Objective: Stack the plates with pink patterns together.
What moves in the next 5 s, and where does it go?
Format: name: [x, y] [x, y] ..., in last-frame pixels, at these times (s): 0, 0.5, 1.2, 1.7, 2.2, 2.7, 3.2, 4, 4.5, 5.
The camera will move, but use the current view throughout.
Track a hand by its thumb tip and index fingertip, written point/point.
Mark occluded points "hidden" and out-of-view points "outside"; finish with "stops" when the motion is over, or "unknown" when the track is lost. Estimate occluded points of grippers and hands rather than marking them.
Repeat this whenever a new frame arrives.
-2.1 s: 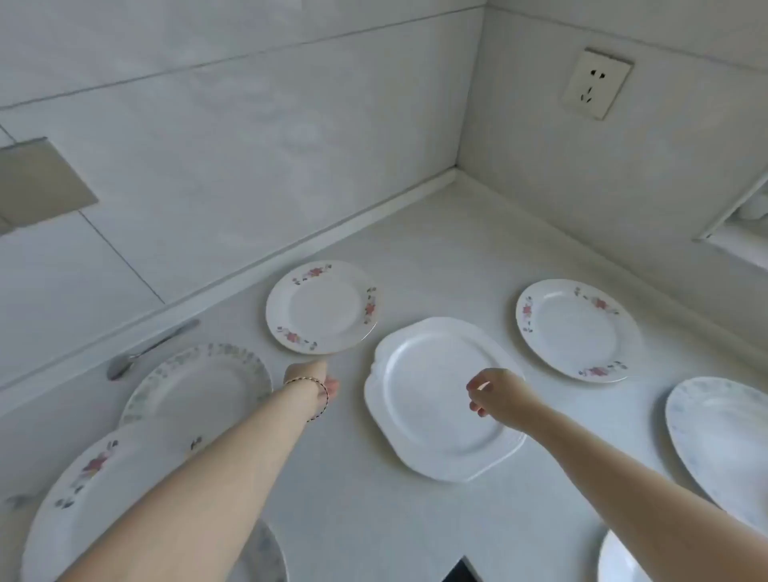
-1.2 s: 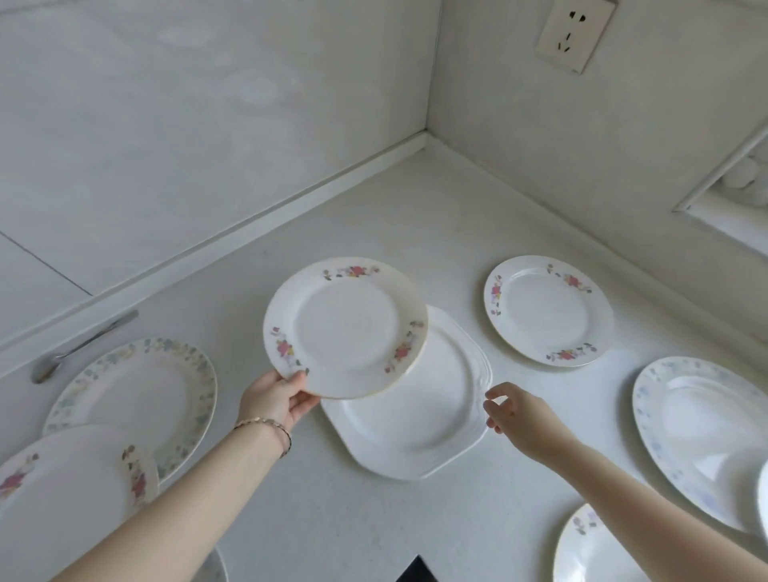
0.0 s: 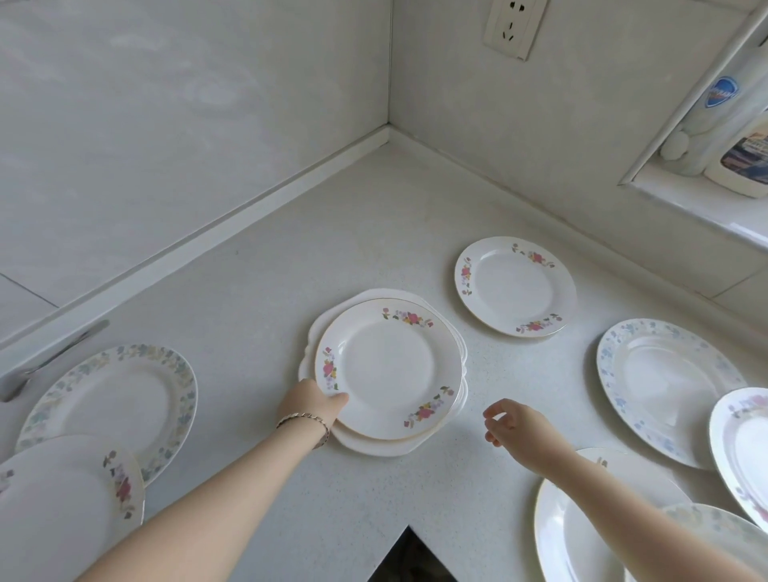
white plate with pink flowers: [515, 287] [515, 287] [509, 285] [409, 375] [402, 368] [389, 363] [405, 356] [405, 356] [405, 356] hidden
white plate with pink flowers: [58, 516] [58, 516] [58, 516] [58, 516] [58, 516] [58, 516] [58, 516] [56, 528] [294, 390] [390, 361]
left hand: [342, 396]/[331, 408] [344, 380]/[312, 345] [287, 376]/[288, 392] [268, 424]/[278, 430] [249, 465]/[262, 474] [251, 488]/[264, 490] outside/[96, 570] outside [228, 443]/[222, 444] [350, 393]/[347, 393]
right hand: [488, 418]/[481, 417] [496, 401]/[489, 402] [518, 327]/[525, 318] [467, 404]/[458, 393] [456, 403]/[453, 400] [438, 395]/[459, 413] [259, 481]/[270, 477] [232, 488]/[228, 501] [402, 428]/[403, 435] [498, 411]/[493, 412]

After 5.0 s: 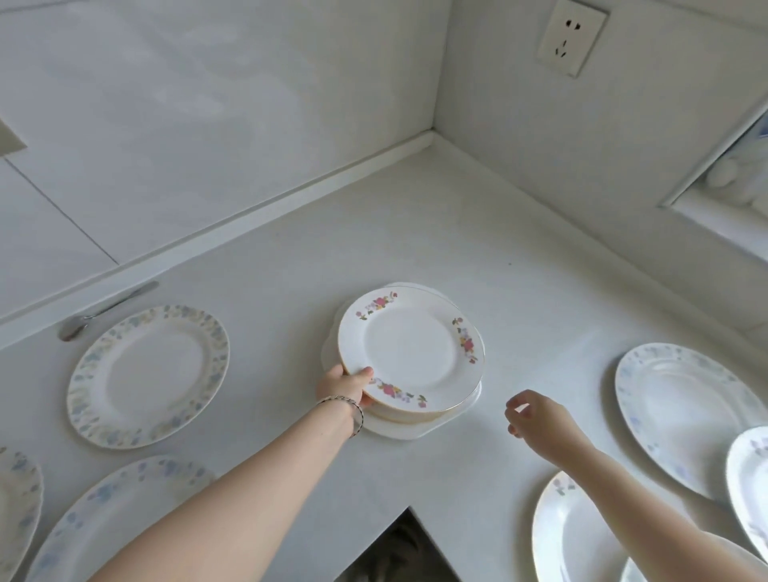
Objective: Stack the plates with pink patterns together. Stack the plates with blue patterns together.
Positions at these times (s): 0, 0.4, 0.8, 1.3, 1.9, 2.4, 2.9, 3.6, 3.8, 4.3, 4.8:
white plate with blue floral rim: [120, 528] [120, 528] [120, 528] [120, 528] [125, 580] [206, 489] [416, 366] [419, 375] [418, 369] [414, 351] [415, 349]
left hand: [370, 373]/[367, 372] [356, 382]/[346, 396] [364, 380]/[340, 369] [266, 398]/[270, 409] [13, 580]/outside [49, 513]/[61, 531] [234, 427]/[241, 440] [256, 415]/[260, 430] [250, 419]/[253, 435] [238, 436]/[242, 450] [164, 445]/[163, 447]
right hand: [510, 410]/[505, 411] [497, 400]/[494, 402] [486, 407]/[485, 406] [398, 410]/[401, 406] [198, 481]/[212, 487] [268, 417]/[263, 424] [484, 361]/[478, 354] [470, 379]/[479, 384] [467, 368]/[484, 372] [430, 379]/[486, 369] [361, 377]/[356, 370]

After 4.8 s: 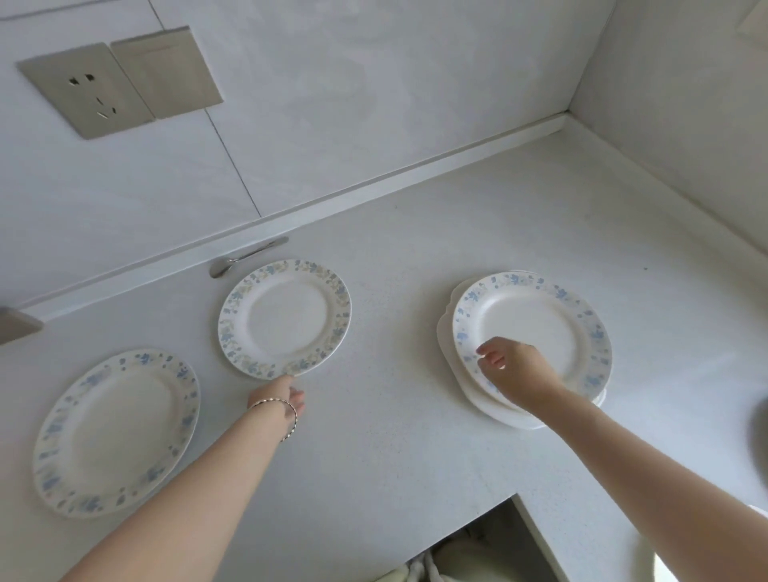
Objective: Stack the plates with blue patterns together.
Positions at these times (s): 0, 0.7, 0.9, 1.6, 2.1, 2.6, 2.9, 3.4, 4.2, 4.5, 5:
white plate with gray floral rim: [284, 318] [335, 322] [431, 336] [516, 340] [518, 340] [544, 338] [544, 338] [544, 338] [544, 338] hidden hidden
white plate with blue floral rim: [116, 432] [116, 432] [116, 432] [116, 432] [116, 432] [116, 432] [116, 432] [135, 426] [479, 324] [527, 340] [521, 341]
left hand: [292, 382]/[294, 385] [307, 368]/[299, 360] [389, 376]/[390, 369] [479, 375]/[476, 381] [491, 367]/[468, 358] [367, 388]/[377, 398] [187, 455]/[187, 461] [139, 478]/[139, 476] [435, 371]/[437, 355] [489, 371]/[491, 355] [485, 366]/[475, 375]
right hand: [485, 358]/[476, 350] [520, 385]/[509, 380] [594, 405]/[583, 399] [646, 422]/[632, 418] [636, 422]/[621, 415] [473, 390]/[463, 385] [319, 401]/[318, 400] [292, 409]/[293, 413] [584, 397]/[572, 401] [663, 429]/[642, 429] [645, 429]/[626, 426]

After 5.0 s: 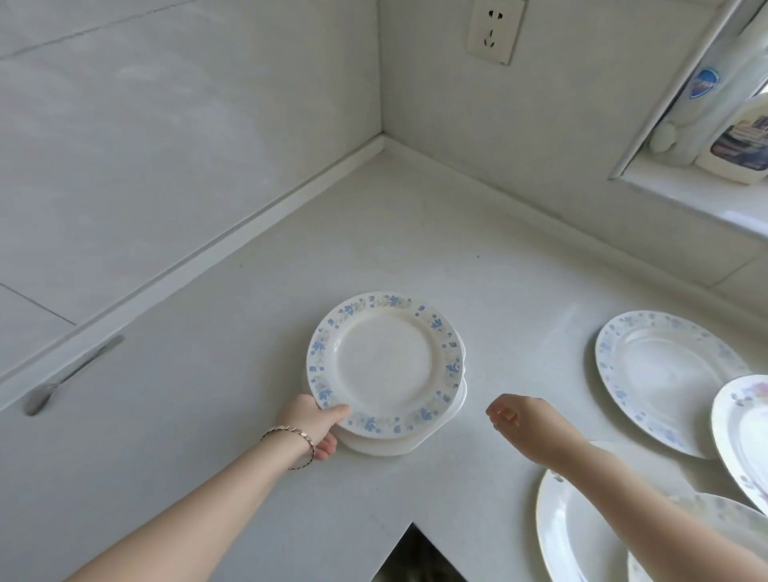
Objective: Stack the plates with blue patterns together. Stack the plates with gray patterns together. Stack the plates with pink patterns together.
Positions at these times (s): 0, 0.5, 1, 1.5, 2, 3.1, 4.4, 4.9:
white plate with blue floral rim: [385, 365] [386, 363] [369, 358] [369, 358] [369, 358] [369, 358] hidden hidden
white plate with gray floral rim: [708, 546] [708, 546] [708, 546] outside outside [414, 364] [366, 353] [366, 353]
white plate with pink flowers: [600, 522] [600, 522] [600, 522] [600, 522] [600, 522] [600, 522] [600, 522] [637, 556]
left hand: [348, 408]/[340, 421] [337, 377]/[306, 361] [469, 383]/[473, 386] [613, 467]/[594, 470] [568, 481]/[586, 505] [262, 386]/[274, 394] [441, 439]/[442, 454] [464, 453]/[467, 472]
right hand: [496, 413]/[485, 415] [503, 427]/[490, 428] [565, 458]/[551, 455] outside outside [492, 351]/[493, 384] [660, 499]/[673, 492] [698, 507]/[730, 544]

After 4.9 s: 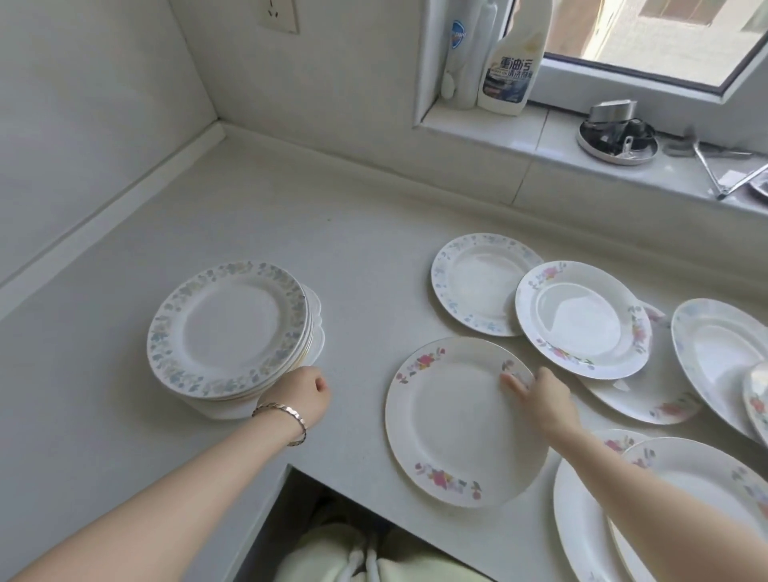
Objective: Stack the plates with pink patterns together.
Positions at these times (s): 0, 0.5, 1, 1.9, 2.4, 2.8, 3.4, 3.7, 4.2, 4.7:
white plate with pink flowers: [467, 421] [366, 318] [256, 325] [238, 328] [223, 335] stops
white plate with pink flowers: [583, 319] [583, 319] [583, 319] [583, 319] [583, 319] [579, 322] [506, 288] [342, 257] [265, 314] [251, 320]
left hand: [315, 385]/[319, 400] [221, 383]/[226, 392] [129, 419]/[141, 422] [177, 416]/[179, 425] [359, 369]/[365, 377] [381, 360]/[386, 369] [316, 345]/[320, 358] [195, 361]/[204, 369] [137, 395]/[148, 399] [149, 393]/[158, 399]
right hand: [505, 370]/[530, 389] [433, 257]/[434, 288] [319, 289]/[314, 311] [303, 322]/[314, 348] [529, 343]/[531, 348] [567, 349]/[557, 348] [526, 335]/[529, 319] [377, 296]/[373, 286] [293, 337]/[290, 330] [282, 342]/[289, 355]

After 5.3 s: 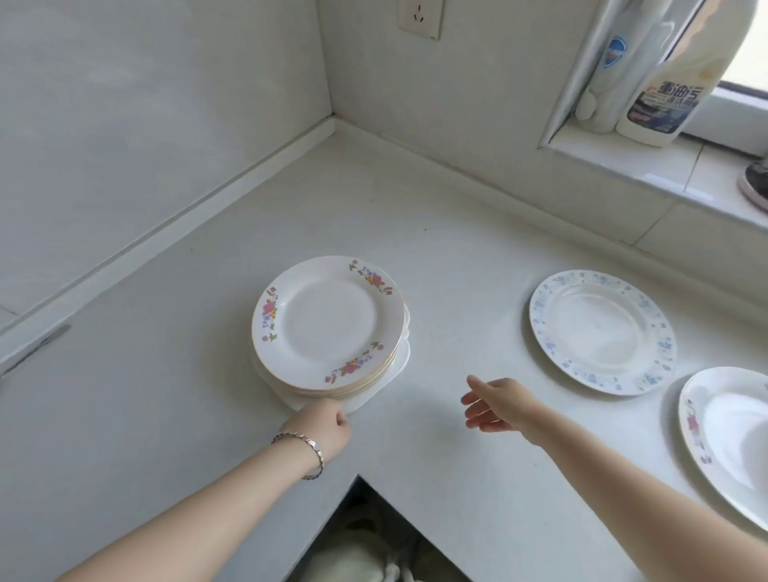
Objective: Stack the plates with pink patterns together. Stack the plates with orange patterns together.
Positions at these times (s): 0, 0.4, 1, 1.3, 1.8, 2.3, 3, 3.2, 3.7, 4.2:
white plate with blue floral rim: [602, 331] [607, 332] [554, 320] [422, 304] [347, 323] [347, 322] [311, 316] [311, 316] hidden hidden
left hand: [338, 419]/[339, 432] [442, 385]/[450, 397] [391, 393]/[399, 405] [324, 414]/[325, 428] [260, 408]/[265, 418] [270, 408]/[274, 419] [526, 409]/[525, 422] [647, 459]/[648, 474] outside outside
right hand: [468, 378]/[462, 407] [613, 371]/[604, 383] [594, 374]/[597, 359] [477, 340]/[475, 329] [386, 351]/[390, 370] [382, 329]/[390, 331] [665, 487]/[658, 491] outside outside outside

